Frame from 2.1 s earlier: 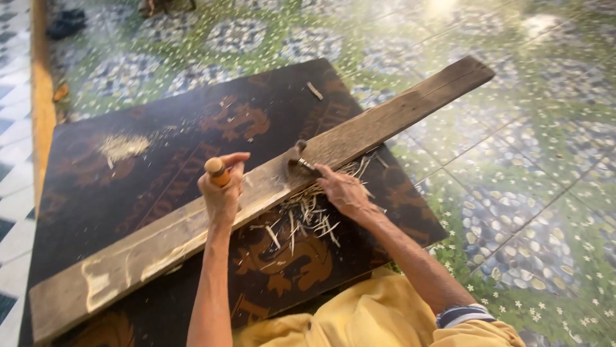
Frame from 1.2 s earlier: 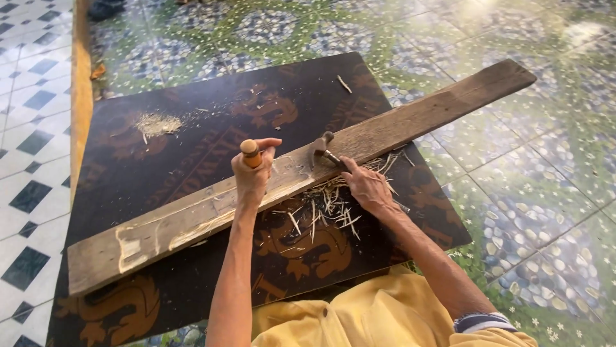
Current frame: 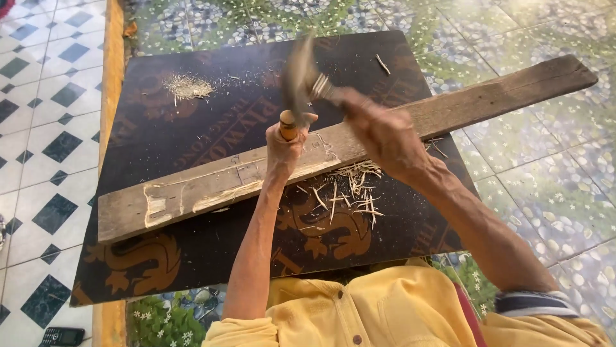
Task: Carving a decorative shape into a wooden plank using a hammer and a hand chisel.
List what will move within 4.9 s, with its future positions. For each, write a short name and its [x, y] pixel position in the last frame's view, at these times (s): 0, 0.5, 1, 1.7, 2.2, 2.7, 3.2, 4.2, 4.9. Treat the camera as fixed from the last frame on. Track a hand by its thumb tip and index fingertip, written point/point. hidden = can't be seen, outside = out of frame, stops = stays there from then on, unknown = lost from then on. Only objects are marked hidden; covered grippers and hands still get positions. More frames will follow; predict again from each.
claw hammer with black grip: [335, 96] [373, 153] [371, 154] [371, 155] [371, 154] [374, 124] [339, 100] [366, 131] [368, 141]
chisel with orange wooden handle: [289, 134] [279, 125] [245, 131] [277, 146] [281, 145] [284, 140] [288, 140] [284, 129] [266, 119]
left hand: [309, 127]/[314, 120] [295, 108]/[301, 101] [252, 110]/[255, 103] [294, 124]/[297, 117] [299, 124]/[304, 117] [303, 123]/[309, 114] [306, 129]/[309, 120] [300, 114]/[307, 107] [281, 100]/[283, 95]
right hand: [353, 124]/[340, 106] [379, 161]/[374, 148] [376, 165]/[372, 149] [376, 165]/[372, 148] [376, 165]/[372, 148] [383, 146]/[379, 121] [363, 120]/[351, 97] [372, 143]/[369, 130] [375, 152]/[371, 131]

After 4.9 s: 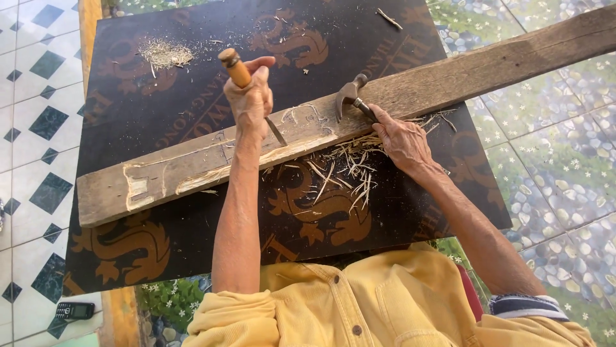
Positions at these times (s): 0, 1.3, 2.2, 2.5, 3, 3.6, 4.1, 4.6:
claw hammer with black grip: [369, 113] [369, 113] [375, 35] [329, 53] [365, 88] [370, 111] stops
chisel with orange wooden handle: [250, 93] [268, 116] [277, 112] [279, 113] [276, 105] [262, 92] [250, 92] [242, 107]
left hand: [265, 69]/[268, 62] [288, 92]/[294, 82] [297, 92]/[303, 87] [301, 98]/[306, 95] [295, 88]/[302, 84] [279, 68]/[283, 62] [261, 67]/[265, 60] [250, 79]/[253, 69]
right hand: [376, 126]/[372, 102] [376, 125]/[373, 105] [383, 74]/[379, 37] [357, 90]/[340, 58] [369, 104]/[364, 89] [377, 121]/[375, 101] [377, 123]/[375, 101] [377, 123]/[374, 109]

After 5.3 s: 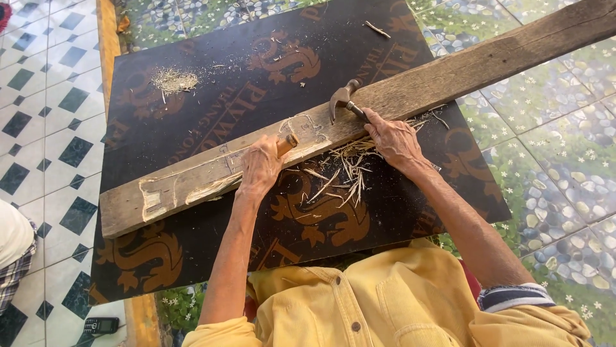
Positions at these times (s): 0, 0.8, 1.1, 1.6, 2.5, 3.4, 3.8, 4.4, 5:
claw hammer with black grip: [360, 114] [378, 129] stops
chisel with orange wooden handle: [268, 157] [200, 167] stops
long thin wood sliver: hidden hidden hidden hidden hidden [297, 103] [316, 212] stops
left hand: [284, 156]/[277, 151] [219, 155]/[218, 149] [222, 156]/[220, 150] [223, 156]/[220, 150] stops
right hand: [367, 123]/[364, 111] [303, 153]/[299, 150] [279, 162]/[280, 160] [276, 159]/[282, 154] [261, 160]/[263, 159] [309, 106]/[308, 110] [293, 152]/[289, 144] [281, 144]/[285, 139] [288, 152]/[290, 147]

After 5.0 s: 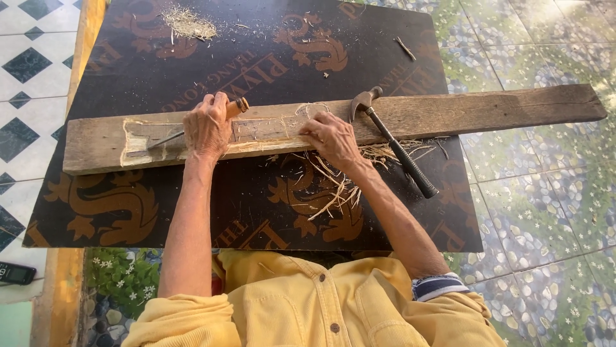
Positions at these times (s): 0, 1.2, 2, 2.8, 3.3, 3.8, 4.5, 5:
right hand: [303, 137]/[305, 133] [286, 123]/[287, 127] [334, 105]/[332, 110] [305, 131]/[309, 129] [304, 127]/[309, 125] [321, 146]/[327, 150] [312, 132]/[318, 128] [320, 131]/[322, 129]

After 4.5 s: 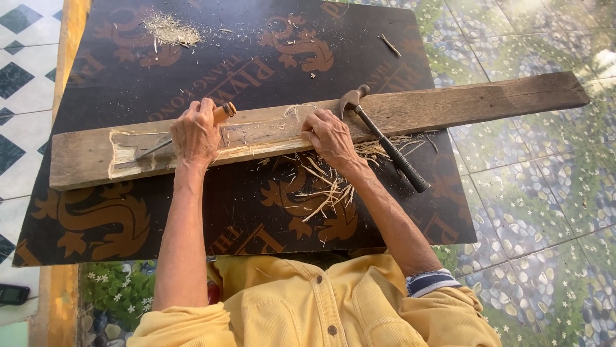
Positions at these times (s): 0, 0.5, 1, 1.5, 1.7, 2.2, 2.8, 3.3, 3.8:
left hand: [215, 123]/[212, 115] [215, 122]/[212, 114] [216, 122]/[212, 115] [217, 121]/[212, 114] [216, 121]/[213, 114] [217, 122]/[213, 115] [217, 122]/[212, 114] [217, 122]/[213, 114] [219, 108]/[212, 115]
right hand: [302, 135]/[308, 131] [309, 133]/[311, 131] [308, 130]/[310, 127] [298, 132]/[292, 135] [295, 132]/[291, 136] [295, 135]/[291, 131] [303, 138]/[301, 128] stops

